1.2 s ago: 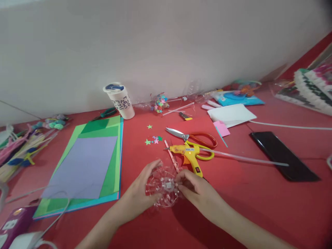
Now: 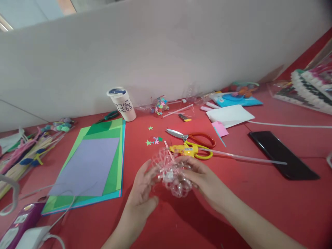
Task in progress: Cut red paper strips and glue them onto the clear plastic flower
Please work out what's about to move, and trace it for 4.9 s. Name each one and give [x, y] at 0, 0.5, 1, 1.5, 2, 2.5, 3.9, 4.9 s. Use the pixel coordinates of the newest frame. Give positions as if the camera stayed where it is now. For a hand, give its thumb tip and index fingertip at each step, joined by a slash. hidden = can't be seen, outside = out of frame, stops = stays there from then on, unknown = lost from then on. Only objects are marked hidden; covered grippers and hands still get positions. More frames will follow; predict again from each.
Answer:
clear plastic flower: [170, 174] [154, 157] [169, 155] [171, 155] [173, 152] [168, 146] [160, 144] [161, 146]
left hand: [159, 201]/[151, 162] [164, 161]/[158, 144] [180, 166]/[168, 132] [178, 172]/[172, 139] [177, 171]/[167, 135] [178, 160]/[167, 132] [167, 155]/[168, 146] [168, 161]/[168, 151]
right hand: [177, 170]/[175, 163] [184, 144]/[180, 142] [174, 151]/[169, 148] [176, 147]/[170, 146] [173, 149]/[169, 147] [176, 145]/[168, 142] [179, 157]/[180, 162] [176, 149]/[169, 151]

